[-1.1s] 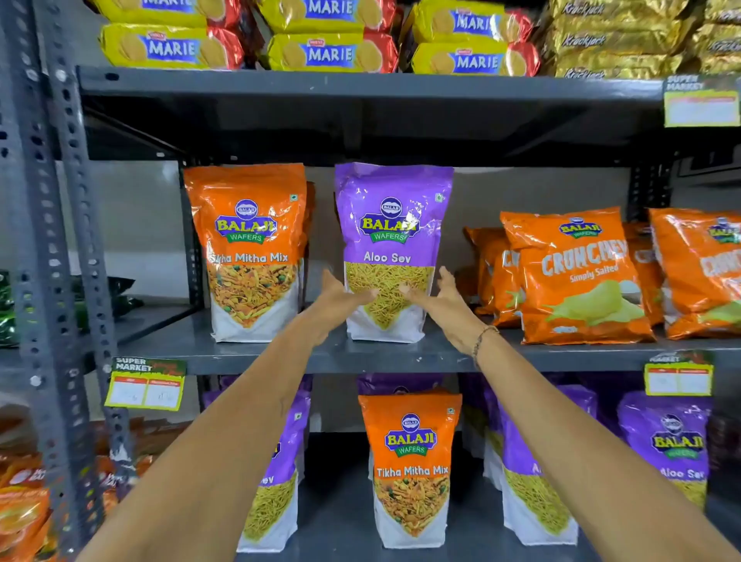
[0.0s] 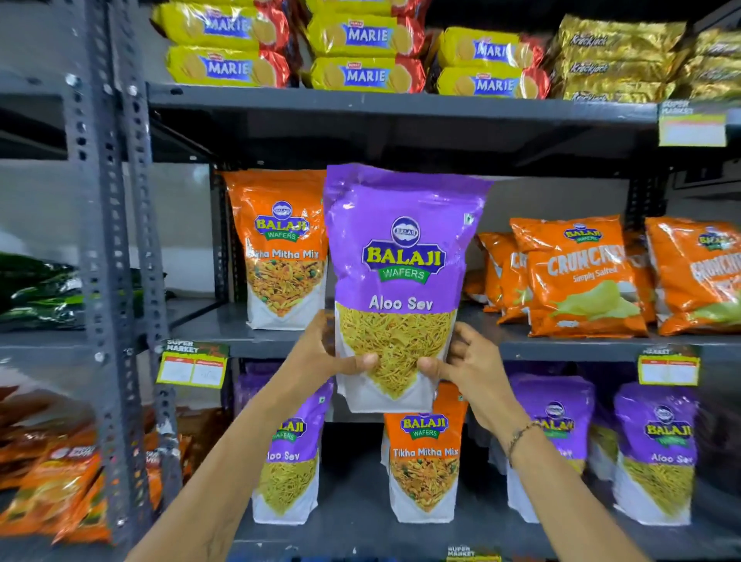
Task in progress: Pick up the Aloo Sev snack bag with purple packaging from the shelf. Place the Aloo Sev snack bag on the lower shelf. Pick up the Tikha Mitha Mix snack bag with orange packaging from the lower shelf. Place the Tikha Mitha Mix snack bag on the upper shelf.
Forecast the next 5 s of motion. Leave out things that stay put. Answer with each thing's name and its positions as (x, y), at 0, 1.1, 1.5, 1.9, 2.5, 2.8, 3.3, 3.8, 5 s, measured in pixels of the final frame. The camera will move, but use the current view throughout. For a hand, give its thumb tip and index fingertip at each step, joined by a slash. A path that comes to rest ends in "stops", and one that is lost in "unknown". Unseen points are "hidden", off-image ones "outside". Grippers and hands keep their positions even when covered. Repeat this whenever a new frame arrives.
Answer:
purple Aloo Sev snack bag: (401, 286) (343, 465) (354, 452) (356, 440) (357, 454) stops
orange Tikha Mitha Mix snack bag: (425, 452) (425, 452) (426, 433) (429, 433) (452, 450) (452, 472) (466, 360) (428, 235) (407, 256)
left hand: (374, 363)/(358, 323) (360, 527)/(334, 537) (372, 505)/(344, 519) (374, 496)/(330, 486) (443, 538)/(402, 507) (450, 555)/(419, 507) (436, 457)/(415, 411) (410, 309)/(395, 284) (398, 306)/(383, 292)
right hand: (419, 366)/(428, 330) (451, 516)/(457, 504) (434, 494)/(453, 462) (434, 497)/(440, 469) (457, 518)/(464, 491) (466, 547)/(470, 513) (471, 450)/(477, 409) (434, 299)/(444, 277) (418, 299)/(421, 287)

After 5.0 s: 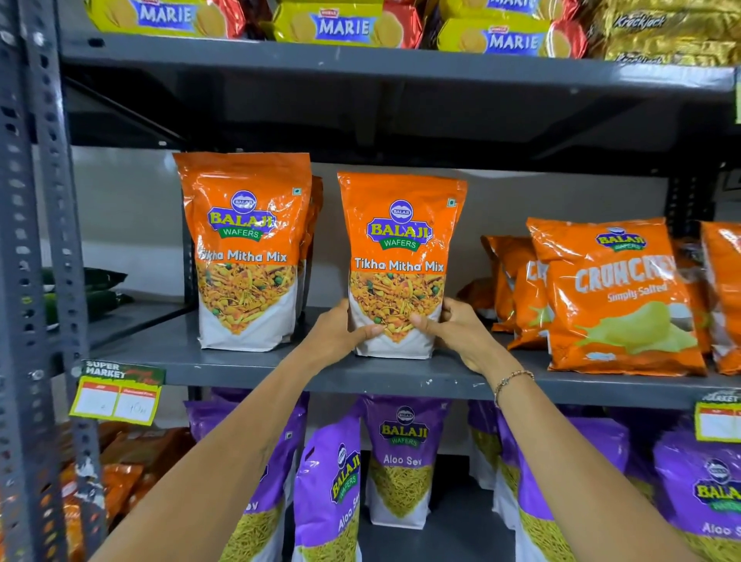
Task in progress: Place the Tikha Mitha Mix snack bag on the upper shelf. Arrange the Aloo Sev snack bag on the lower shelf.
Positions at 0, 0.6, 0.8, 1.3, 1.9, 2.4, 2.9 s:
purple Aloo Sev snack bag: (329, 498) (329, 498) (329, 498) (329, 494) (334, 496) (403, 488) (407, 483)
orange Tikha Mitha Mix snack bag: (398, 263) (400, 263) (393, 323) stops
left hand: (382, 326)/(367, 306) (381, 324)/(363, 319) (351, 314)/(344, 305) (342, 541)/(294, 514) outside/(304, 533) (393, 560)/(373, 519) (396, 552)/(381, 513)
right hand: (409, 317)/(413, 302) (409, 318)/(417, 304) (450, 313)/(465, 294) (383, 559)/(383, 550) outside/(361, 513) outside/(423, 533) (419, 561)/(425, 528)

